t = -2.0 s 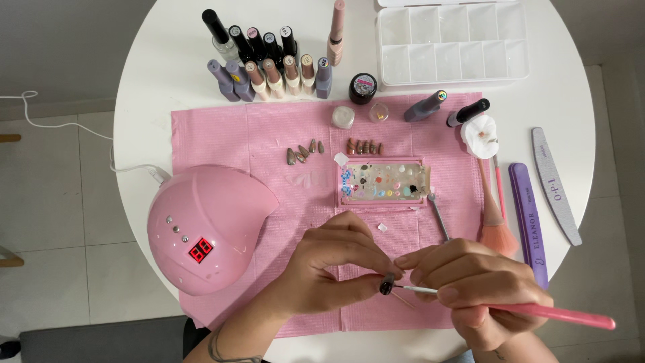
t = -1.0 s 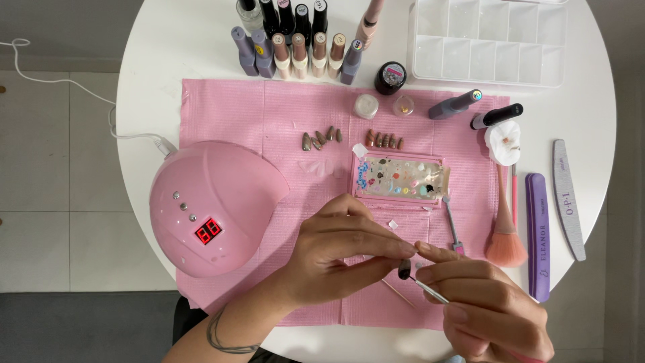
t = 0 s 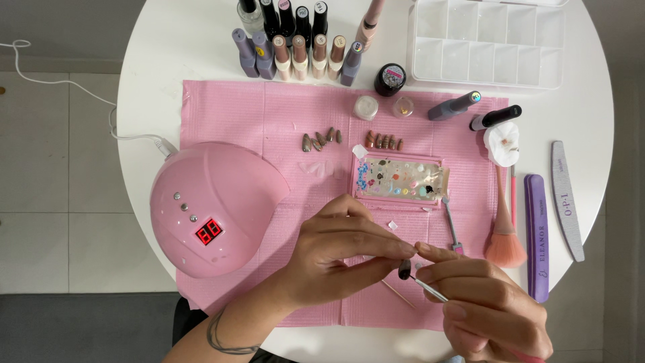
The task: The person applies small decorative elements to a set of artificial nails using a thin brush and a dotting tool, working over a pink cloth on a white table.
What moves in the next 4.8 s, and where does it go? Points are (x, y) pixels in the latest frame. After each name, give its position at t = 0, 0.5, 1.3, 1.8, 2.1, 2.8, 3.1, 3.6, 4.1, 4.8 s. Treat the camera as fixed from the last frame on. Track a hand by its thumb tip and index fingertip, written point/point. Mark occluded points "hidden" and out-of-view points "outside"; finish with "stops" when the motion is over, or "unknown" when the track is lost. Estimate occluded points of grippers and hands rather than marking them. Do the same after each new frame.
thin pink nail art brush: (489, 328) (489, 328) (491, 330) (490, 329) (560, 285) (475, 187) (529, 214) (511, 311) (510, 312) (509, 318)
right hand: (457, 311)/(454, 311) (456, 307)/(453, 312) (457, 306)/(456, 312) (459, 305)/(454, 313) (524, 250)/(512, 259) (449, 185)/(446, 190) (496, 193)/(481, 201) (481, 314)/(463, 298) (478, 311)/(457, 294) (477, 314)/(455, 299)

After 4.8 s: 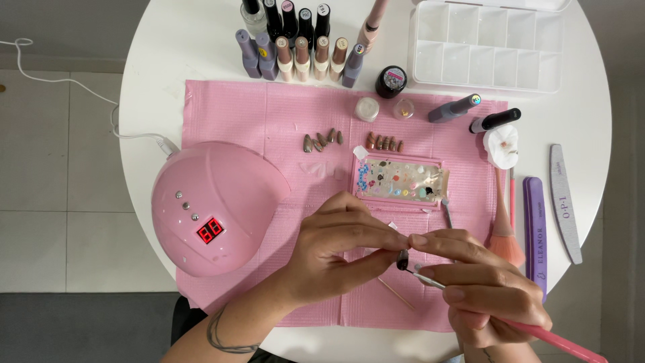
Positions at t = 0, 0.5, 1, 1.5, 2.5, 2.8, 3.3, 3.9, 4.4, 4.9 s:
thin pink nail art brush: (506, 319) (507, 321) (509, 323) (508, 320) (514, 316) (515, 315) (512, 322) (529, 264) (536, 206) (519, 185)
black artificial nail on small holder: (402, 260) (402, 260) (403, 262) (404, 262) (404, 262) (404, 262) (403, 262) (395, 242) (392, 218) (391, 218)
left hand: (401, 246)/(405, 245) (401, 246)/(405, 243) (400, 247)/(406, 244) (402, 246)/(408, 245) (402, 246)/(407, 243) (404, 248)/(408, 245) (403, 247)/(407, 243) (396, 232)/(400, 230) (382, 224)/(388, 216) (384, 224)/(386, 212)
right hand: (475, 315)/(453, 300) (474, 317)/(454, 301) (478, 316)/(456, 301) (470, 311)/(453, 298) (479, 311)/(458, 294) (478, 308)/(459, 294) (476, 316)/(456, 302) (507, 265)/(485, 253) (517, 200)/(493, 191) (489, 176)/(484, 177)

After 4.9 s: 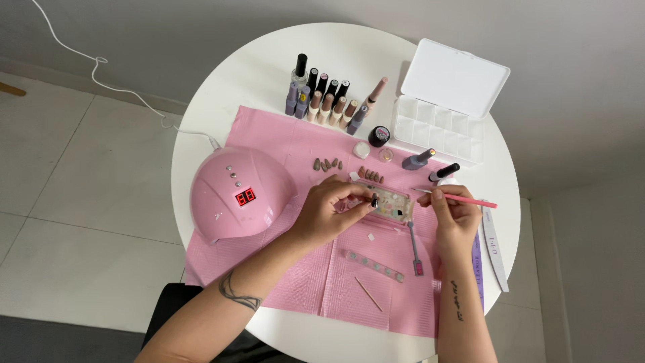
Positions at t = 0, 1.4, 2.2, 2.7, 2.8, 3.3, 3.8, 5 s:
thin pink nail art brush: (453, 198) (453, 207) (437, 209) (450, 248) (444, 251) (440, 258) (440, 260) (445, 255)
black artificial nail on small holder: (375, 201) (373, 205) (380, 214) (382, 226) stops
left hand: (370, 206)/(372, 195) (369, 209)/(371, 197) (373, 217)/(378, 208) (383, 225)/(383, 217) stops
right hand: (436, 190)/(433, 192) (445, 196)/(435, 207) (422, 203)/(420, 212) (445, 252)/(435, 248) (436, 255)/(426, 251) (429, 260)/(423, 258) (427, 260)/(419, 259) (434, 256)/(424, 256)

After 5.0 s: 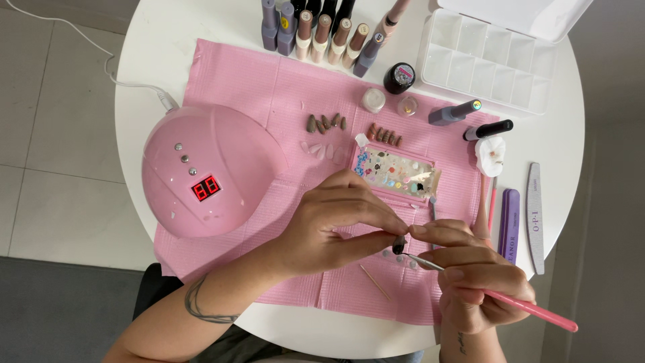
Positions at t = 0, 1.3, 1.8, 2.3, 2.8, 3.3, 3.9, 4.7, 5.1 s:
thin pink nail art brush: (489, 290) (524, 251) (507, 239) (510, 268) (499, 287) (498, 289) (499, 291) (501, 296) (504, 296)
black artificial nail on small holder: (398, 245) (392, 197) (402, 235) (403, 248) (402, 249) (401, 251) (402, 250) (403, 258) (403, 258)
left hand: (401, 235)/(405, 229) (392, 221)/(395, 202) (400, 236)/(403, 224) (404, 249)/(412, 239) (404, 255)/(412, 243) stops
right hand: (472, 294)/(455, 280) (524, 255)/(504, 242) (516, 239)/(488, 233) (508, 276)/(484, 264) (491, 294)/(474, 281) (486, 295)/(475, 280) (484, 296)/(474, 281) (489, 307)/(477, 281) (493, 307)/(482, 284)

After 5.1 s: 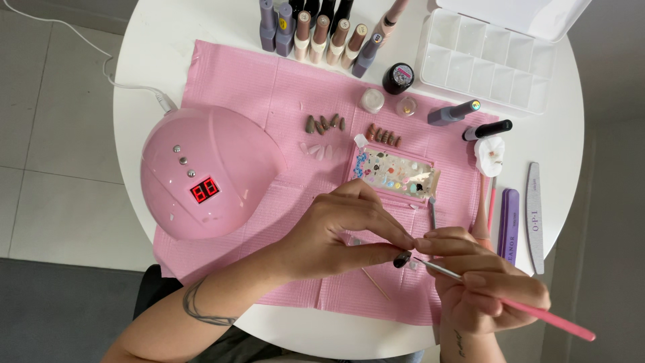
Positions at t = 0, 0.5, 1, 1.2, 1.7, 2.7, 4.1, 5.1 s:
thin pink nail art brush: (502, 297) (488, 191) (509, 200) (505, 259) (488, 280) (487, 286) (489, 286) (497, 292)
left hand: (406, 253)/(411, 246) (401, 248)/(403, 239) (399, 248)/(402, 241) (403, 244)/(407, 236) (405, 239)/(408, 232) stops
right hand: (491, 309)/(480, 285) (464, 180)/(454, 192) (494, 187)/(479, 191) (505, 267)/(487, 257) (473, 283)/(463, 275) (472, 289)/(460, 278) (472, 290)/(460, 279) (482, 301)/(462, 291)

